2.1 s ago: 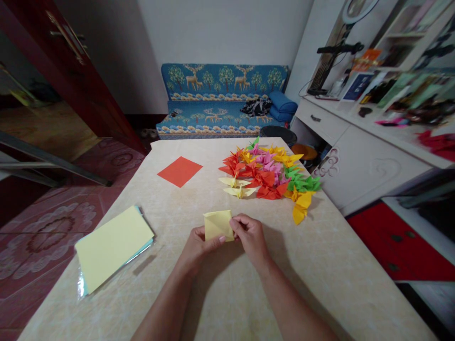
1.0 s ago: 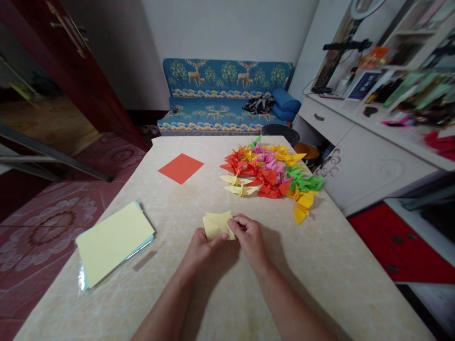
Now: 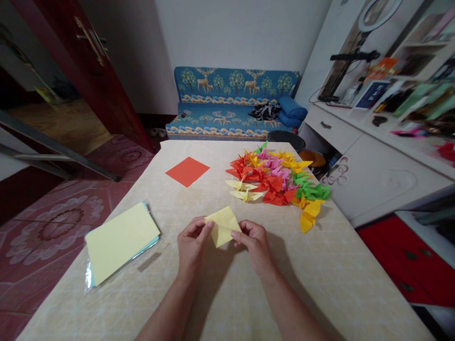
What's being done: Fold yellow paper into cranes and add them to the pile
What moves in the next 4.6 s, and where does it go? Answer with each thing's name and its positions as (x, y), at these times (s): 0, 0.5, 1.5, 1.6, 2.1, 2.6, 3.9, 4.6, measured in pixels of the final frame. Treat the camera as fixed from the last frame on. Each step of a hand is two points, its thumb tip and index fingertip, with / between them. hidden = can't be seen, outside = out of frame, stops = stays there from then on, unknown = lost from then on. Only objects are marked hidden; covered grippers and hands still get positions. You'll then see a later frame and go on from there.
folded pale yellow paper square: (223, 226) (227, 222) (240, 225) (239, 227) (227, 240) (226, 242) (243, 237) (244, 237)
left hand: (213, 224)/(211, 225) (213, 223)/(210, 224) (241, 244)/(237, 244) (236, 240)/(234, 235) (220, 229)/(219, 233) (209, 221)/(212, 230) (231, 241)/(228, 251) (243, 271)/(248, 259)
right hand: (232, 232)/(234, 235) (235, 224)/(234, 221) (239, 223)/(237, 224) (237, 224)/(235, 225) (224, 238)/(223, 238) (223, 238)/(221, 236) (243, 225)/(244, 222) (242, 221)/(238, 220)

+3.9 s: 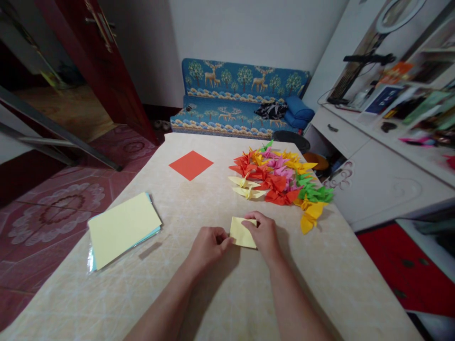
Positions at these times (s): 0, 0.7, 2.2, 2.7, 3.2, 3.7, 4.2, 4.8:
left hand: (232, 236)/(228, 246) (241, 266)/(248, 254) (243, 272)/(247, 266) (242, 270)/(248, 253) (261, 272)/(267, 246) (255, 254)/(257, 223) (246, 277)/(243, 234) (240, 272)/(238, 238)
right hand: (244, 221)/(245, 219) (244, 218)/(240, 216) (233, 254)/(227, 214) (253, 253)/(240, 232) (250, 279)/(244, 257) (252, 278)/(244, 254) stops

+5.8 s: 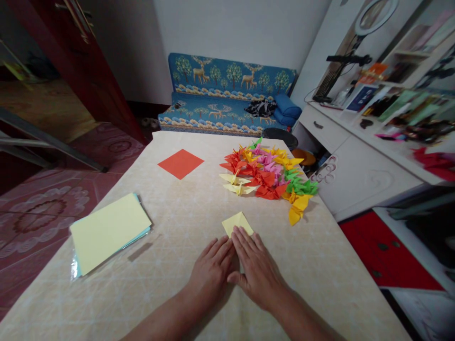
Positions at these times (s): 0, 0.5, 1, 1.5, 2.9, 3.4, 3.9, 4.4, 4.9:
folded pale yellow paper square: (237, 226) (235, 229) (235, 224) (234, 229) (228, 240) (218, 230) (218, 229) (213, 228) (223, 212)
left hand: (234, 265)/(238, 246) (233, 261)/(238, 247) (232, 259)/(238, 249) (228, 260)/(237, 251) (210, 229)/(213, 221) (211, 231)/(206, 218) (208, 231)/(205, 220) (205, 228)/(200, 216) (215, 215)/(216, 211)
right hand: (231, 266)/(234, 232) (228, 254)/(228, 221) (222, 250)/(219, 223) (229, 242)/(228, 214) (242, 231)/(237, 232) (238, 224)/(230, 224) (192, 279)/(204, 225) (216, 214)/(218, 197) (232, 207)/(233, 200)

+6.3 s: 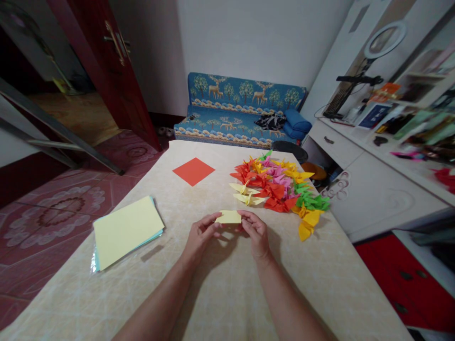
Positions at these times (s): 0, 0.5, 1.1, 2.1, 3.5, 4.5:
folded pale yellow paper square: (229, 218) (240, 222) (229, 226) (229, 223) (229, 232) (230, 232)
left hand: (220, 222)/(222, 214) (225, 227)/(228, 230) (223, 223)/(221, 227) (225, 231)/(226, 222) (224, 248)/(229, 236) (230, 250)/(232, 232)
right hand: (243, 220)/(240, 212) (249, 216)/(249, 210) (238, 224)/(240, 209) (238, 221)/(238, 215) (239, 241)/(235, 236) (239, 241)/(234, 231)

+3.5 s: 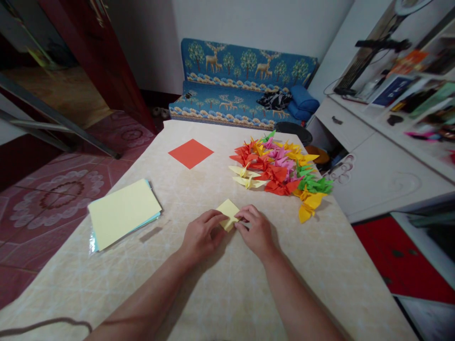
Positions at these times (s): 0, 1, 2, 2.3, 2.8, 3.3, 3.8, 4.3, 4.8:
folded pale yellow paper square: (228, 214) (229, 214) (229, 214) (229, 213) (222, 236) (219, 239) stops
left hand: (223, 230)/(229, 218) (229, 231)/(231, 214) (223, 219)/(227, 219) (227, 223)/(228, 217) (210, 249)/(218, 249) (209, 252)/(216, 251) (208, 247)/(212, 246) (210, 244)/(210, 245) (211, 241)/(211, 244)
right hand: (238, 223)/(235, 219) (238, 222)/(233, 213) (236, 224)/(231, 214) (236, 217)/(233, 220) (237, 241)/(233, 241) (233, 249)/(231, 251) stops

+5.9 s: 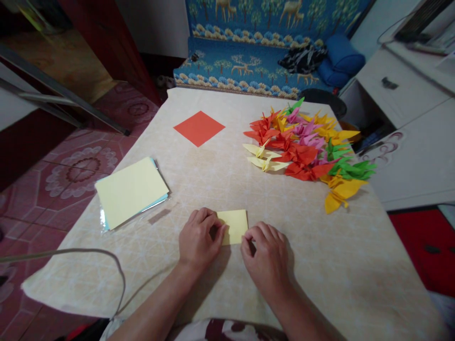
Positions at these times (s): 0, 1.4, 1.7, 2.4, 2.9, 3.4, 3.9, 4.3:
left hand: (223, 225)/(221, 228) (221, 223)/(220, 212) (226, 225)/(220, 206) (232, 230)/(221, 208) (229, 230)/(223, 214) (221, 222)/(220, 214) (226, 235)/(226, 224) (225, 237)/(226, 224)
right hand: (249, 238)/(248, 243) (236, 227)/(239, 232) (235, 222)/(235, 221) (226, 226)/(232, 218) (240, 212)/(242, 219) (251, 235)/(241, 227) (245, 239)/(237, 227) (251, 240)/(237, 227)

